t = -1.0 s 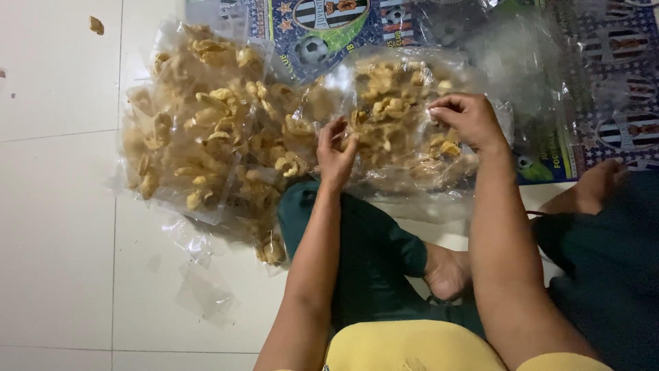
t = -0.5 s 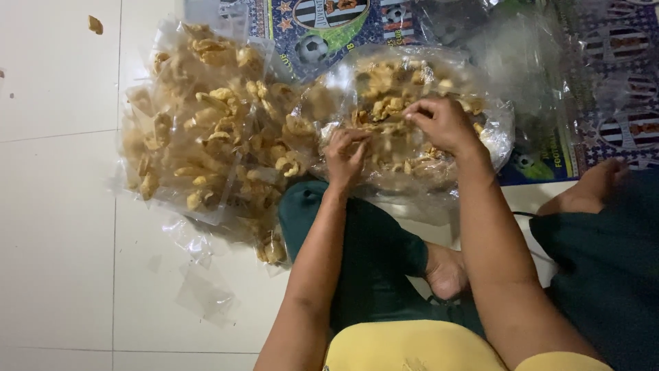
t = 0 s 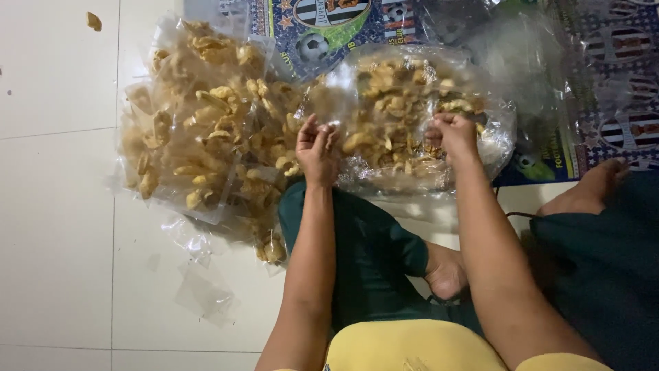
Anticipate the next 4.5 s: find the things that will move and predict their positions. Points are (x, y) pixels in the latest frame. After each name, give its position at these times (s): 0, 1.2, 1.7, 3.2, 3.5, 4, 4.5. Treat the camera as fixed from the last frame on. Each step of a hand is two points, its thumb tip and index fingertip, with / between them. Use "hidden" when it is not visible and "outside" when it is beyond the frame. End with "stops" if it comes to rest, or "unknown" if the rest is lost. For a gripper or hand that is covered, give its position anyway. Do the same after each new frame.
small clear plastic bag: (383, 144) (365, 146) (378, 150) (383, 150) (379, 139) (373, 131) (362, 141)
left hand: (325, 124)/(314, 116) (343, 124)/(330, 129) (366, 137)/(363, 126) (368, 132)/(372, 146) (367, 131)/(365, 128) (353, 129)/(352, 129) (350, 130)/(345, 124)
right hand: (438, 120)/(439, 116) (390, 111)/(386, 117) (381, 125)/(381, 125) (369, 133)/(370, 119) (372, 131)/(375, 115) (374, 130)/(380, 123) (383, 120)/(375, 124)

